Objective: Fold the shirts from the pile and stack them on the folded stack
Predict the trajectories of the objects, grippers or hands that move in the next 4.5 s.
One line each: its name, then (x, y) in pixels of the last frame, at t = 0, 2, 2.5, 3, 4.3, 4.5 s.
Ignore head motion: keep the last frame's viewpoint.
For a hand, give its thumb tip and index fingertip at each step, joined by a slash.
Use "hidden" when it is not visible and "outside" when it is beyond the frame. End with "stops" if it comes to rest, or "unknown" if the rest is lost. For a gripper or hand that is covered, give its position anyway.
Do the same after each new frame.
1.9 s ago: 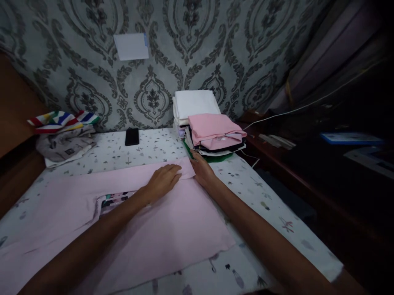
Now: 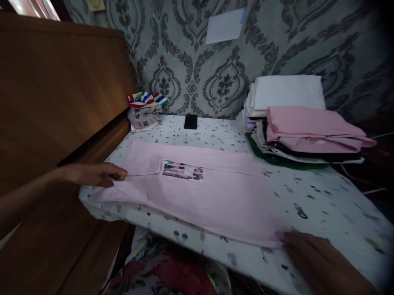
light pink T-shirt: (185, 188) (187, 171) (184, 172) (185, 173) (183, 170) (182, 171)
left hand: (114, 185)/(116, 187) (146, 145)/(144, 141) (148, 148)/(152, 143) (140, 156)/(141, 148) (237, 152)/(238, 154) (218, 145)/(220, 141)
right hand: (291, 255)/(276, 239) (259, 182)/(261, 176) (258, 183)/(260, 175) (259, 184)/(260, 178) (248, 169)/(244, 169) (261, 168)/(256, 169)

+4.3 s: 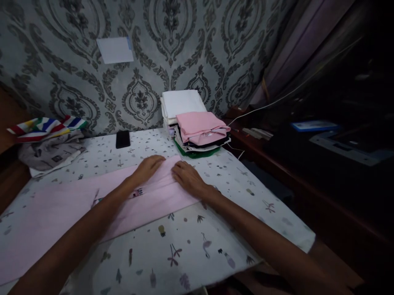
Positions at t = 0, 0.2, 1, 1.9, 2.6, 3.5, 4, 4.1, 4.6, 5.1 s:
light pink T-shirt: (117, 203) (118, 202) (119, 204) (101, 207) (91, 204) (100, 208) (104, 207) (103, 206) (116, 202) (136, 196)
left hand: (163, 162)/(167, 161) (150, 158)/(152, 153) (175, 160)/(179, 156) (94, 181)/(98, 179) (87, 178)/(96, 170) (94, 183)/(98, 173) (97, 176)/(101, 170) (111, 173)/(115, 167) (140, 162)/(134, 162) (149, 151)/(151, 146)
right hand: (175, 173)/(174, 174) (184, 168)/(182, 169) (197, 190)/(202, 192) (105, 226)/(94, 230) (81, 218)/(78, 217) (104, 185)/(104, 177) (133, 187)/(141, 177) (134, 195)/(142, 190) (139, 202)/(146, 204) (163, 193)/(168, 190)

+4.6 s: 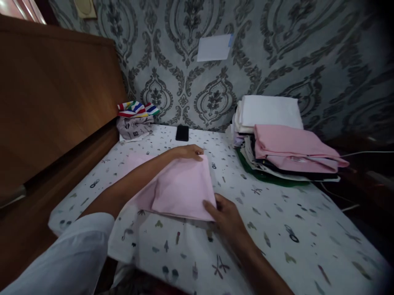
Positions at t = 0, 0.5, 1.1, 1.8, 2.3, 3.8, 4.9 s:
light pink T-shirt: (175, 187) (198, 191) (163, 184) (161, 186) (162, 186) (162, 189) (164, 188)
left hand: (203, 161)/(197, 158) (219, 154)/(222, 149) (150, 157)/(150, 154) (182, 185)/(192, 178) (178, 152)/(180, 147) (186, 184)/(190, 179) (180, 239)/(185, 216)
right hand: (202, 199)/(204, 203) (240, 205)/(241, 204) (143, 201)/(136, 197) (149, 215)/(141, 205) (159, 198)/(152, 197) (190, 227)/(183, 223) (160, 190)/(160, 172)

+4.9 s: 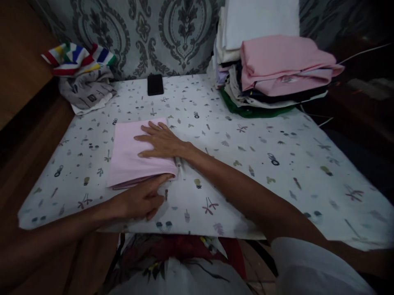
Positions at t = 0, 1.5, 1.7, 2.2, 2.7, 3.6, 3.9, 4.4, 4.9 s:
light pink T-shirt: (142, 153) (137, 153) (135, 151) (142, 155) (139, 153) (138, 153) (139, 153) (140, 151) (135, 157)
right hand: (138, 157)/(135, 137) (113, 186)/(107, 169) (112, 187)/(106, 169) (126, 151)/(127, 137) (119, 163)/(115, 152) (119, 163)/(117, 151) (123, 170)/(121, 155) (129, 169)/(124, 157) (162, 165)/(169, 166)

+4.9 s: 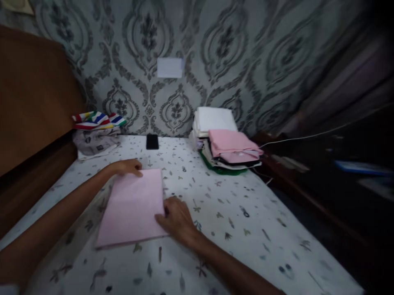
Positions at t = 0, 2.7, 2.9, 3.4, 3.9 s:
light pink T-shirt: (134, 206) (218, 116) stops
multicolor striped T-shirt: (100, 120) (102, 119) (102, 119) (93, 100) (164, 190)
left hand: (141, 176)/(136, 173) (99, 124)/(97, 120) (93, 122)/(94, 121) (73, 83)/(69, 83) (122, 164)/(119, 166)
right hand: (158, 215)/(165, 216) (208, 123)/(207, 122) (197, 142)/(193, 142) (173, 154)/(170, 159) (175, 159)/(168, 164)

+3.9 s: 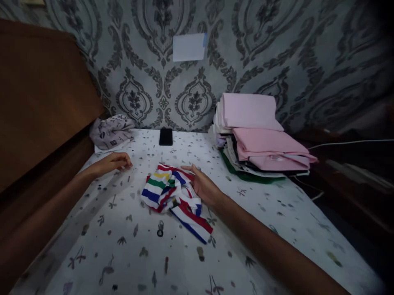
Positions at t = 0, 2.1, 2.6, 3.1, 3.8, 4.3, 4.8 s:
multicolor striped T-shirt: (175, 195) (164, 195) hidden (159, 257) (164, 204) (160, 205) (156, 205)
left hand: (132, 164)/(130, 165) (141, 144)/(141, 142) (65, 107)/(72, 97) (111, 128)/(110, 126) (144, 178)/(142, 178) (117, 209)/(108, 215) (102, 213)/(95, 214)
right hand: (189, 162)/(181, 167) (224, 164)/(228, 164) unknown

